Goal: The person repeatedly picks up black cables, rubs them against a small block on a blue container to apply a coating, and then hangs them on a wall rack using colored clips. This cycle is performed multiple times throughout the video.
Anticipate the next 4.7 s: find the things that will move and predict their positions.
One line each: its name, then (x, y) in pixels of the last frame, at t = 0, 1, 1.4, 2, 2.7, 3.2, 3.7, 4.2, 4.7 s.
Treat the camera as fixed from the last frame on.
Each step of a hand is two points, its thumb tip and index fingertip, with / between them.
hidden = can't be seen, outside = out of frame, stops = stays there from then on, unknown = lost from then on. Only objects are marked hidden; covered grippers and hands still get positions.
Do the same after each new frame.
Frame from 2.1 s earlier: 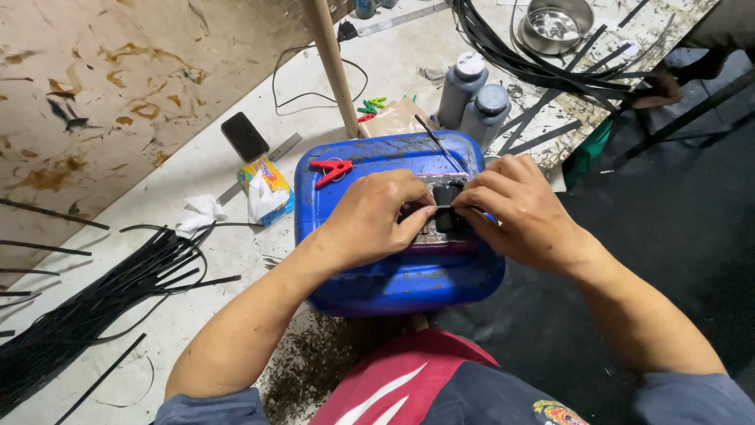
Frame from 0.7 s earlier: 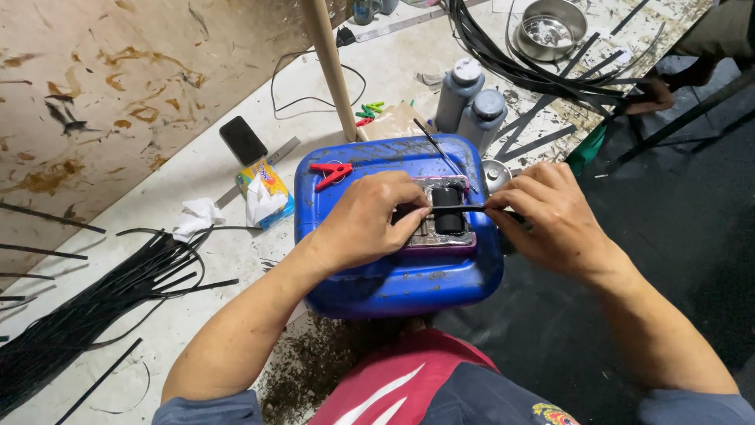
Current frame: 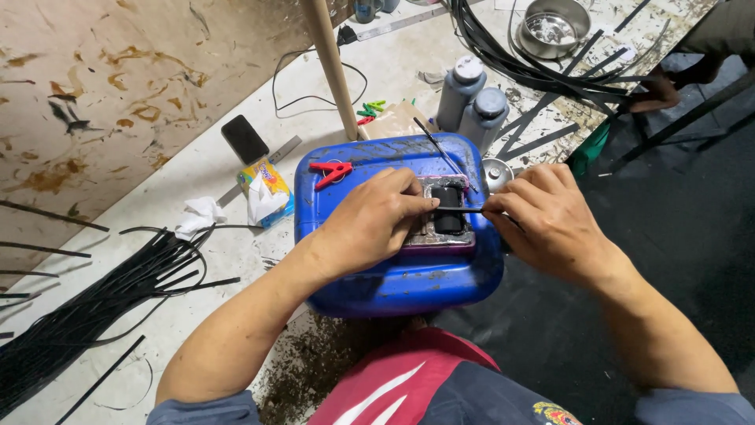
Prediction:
long black strip: (460, 210) (498, 211) (501, 211) (565, 235) (537, 276) (491, 379) outside outside outside
left hand: (415, 211)/(434, 211) (458, 210)/(466, 195) (464, 204)/(475, 187) (517, 279)/(533, 247) outside outside outside outside outside
right hand: (486, 210)/(490, 206) (534, 213)/(542, 215) (543, 217)/(545, 214) (588, 241)/(592, 241) (569, 285)/(574, 284) (518, 380)/(524, 380) outside outside outside

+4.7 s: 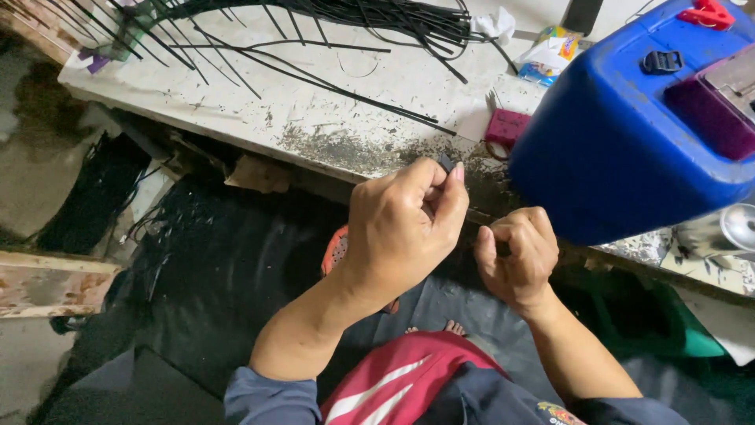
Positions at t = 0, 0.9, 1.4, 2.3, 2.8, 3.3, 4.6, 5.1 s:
long black strip: (474, 222) (453, 251) (440, 252) (467, 163) (337, 86) (220, 19) outside hidden
left hand: (457, 173)/(443, 203) (435, 177)/(409, 214) (401, 179)/(376, 225) (217, 250)/(214, 290) (179, 280)/(187, 318) (199, 232)/(216, 262) (94, 99)/(116, 124) unknown
right hand: (484, 229)/(487, 239) (446, 237)/(454, 242) (441, 248)/(449, 249) (477, 204)/(490, 222) (393, 93)/(434, 127) outside/(260, 8) outside outside

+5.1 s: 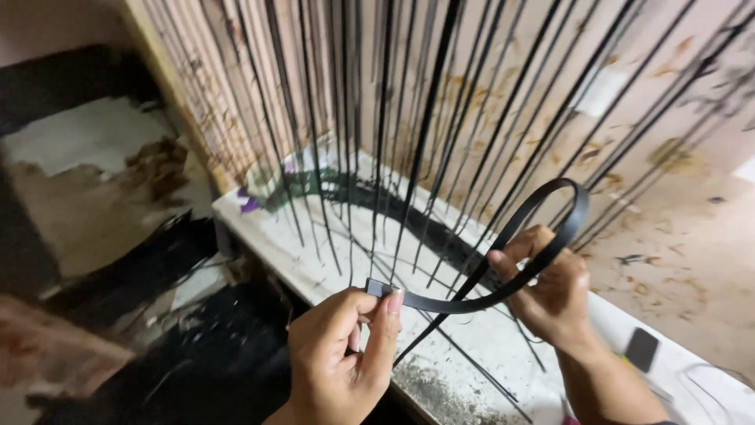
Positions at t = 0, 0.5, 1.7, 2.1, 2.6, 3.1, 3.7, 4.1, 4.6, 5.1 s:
long black strip: (572, 195) outside outside outside (746, 97) (734, 73) (733, 92) (696, 105) (668, 111) (678, 105)
left hand: (394, 301)/(377, 334) outside/(674, 40) outside outside outside outside outside outside outside outside
right hand: (493, 256)/(504, 269) (591, 254)/(605, 272) outside outside outside outside outside outside outside outside

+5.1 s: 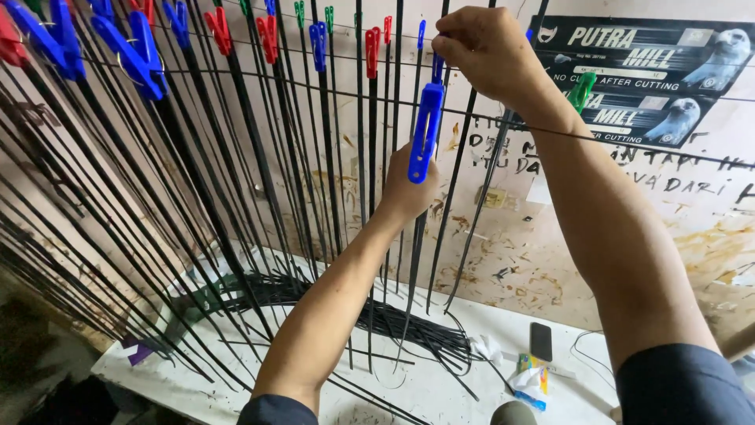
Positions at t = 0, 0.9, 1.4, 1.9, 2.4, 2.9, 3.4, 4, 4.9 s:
long black strip: (416, 248) (415, 277) (402, 263) (402, 263) (402, 263) (402, 263) (402, 263) (402, 263) hidden
long black strip: (366, 399) (366, 399) (366, 399) (366, 399) (366, 399) (366, 399) (366, 399) outside outside
left hand: (425, 162)/(422, 172) (441, 197)/(439, 159) outside outside outside outside outside outside outside
right hand: (434, 43)/(436, 28) (459, 127)/(451, 115) (471, 266)/(453, 258) (448, 317)/(431, 311) (428, 372)/(422, 368) (405, 411)/(405, 412) (429, 420)/(424, 420) outside outside

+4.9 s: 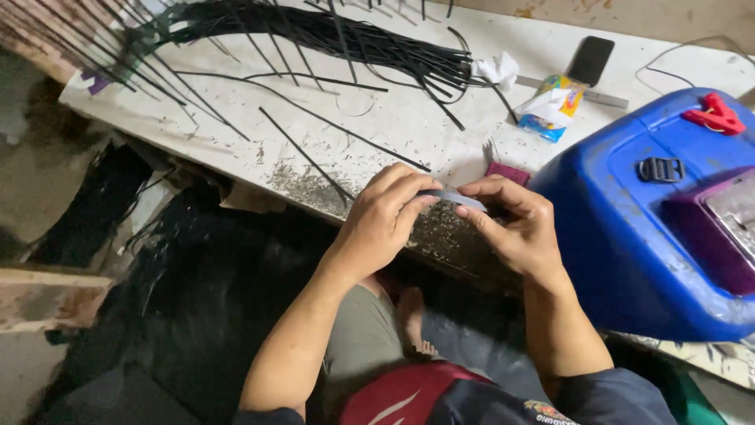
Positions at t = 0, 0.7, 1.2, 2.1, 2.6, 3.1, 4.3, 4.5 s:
long black strip: (448, 196) (591, 196) (679, 182) (733, 202) (722, 204) outside outside outside
left hand: (434, 196)/(442, 187) (588, 176)/(605, 169) (676, 139)/(686, 138) (749, 145)/outside (717, 156)/(735, 160) (734, 198)/(742, 201) (743, 216)/(740, 221) (738, 220)/(743, 224)
right hand: (451, 211)/(459, 190) (642, 214)/(654, 198) outside outside outside outside outside outside

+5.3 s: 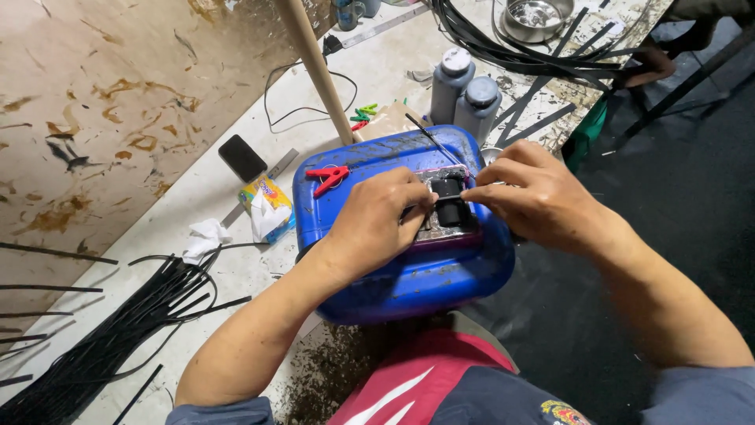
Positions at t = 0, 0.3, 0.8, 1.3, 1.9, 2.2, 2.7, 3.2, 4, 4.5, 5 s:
right hand: (476, 191)/(467, 200) (477, 192)/(469, 200) (482, 193)/(478, 197) (492, 197)/(483, 195) (477, 194)/(470, 199) (499, 191)/(493, 195) (493, 194)/(489, 197) (492, 195)/(488, 199) (467, 197)/(466, 199) (477, 202)/(466, 195) (482, 204)/(474, 197)

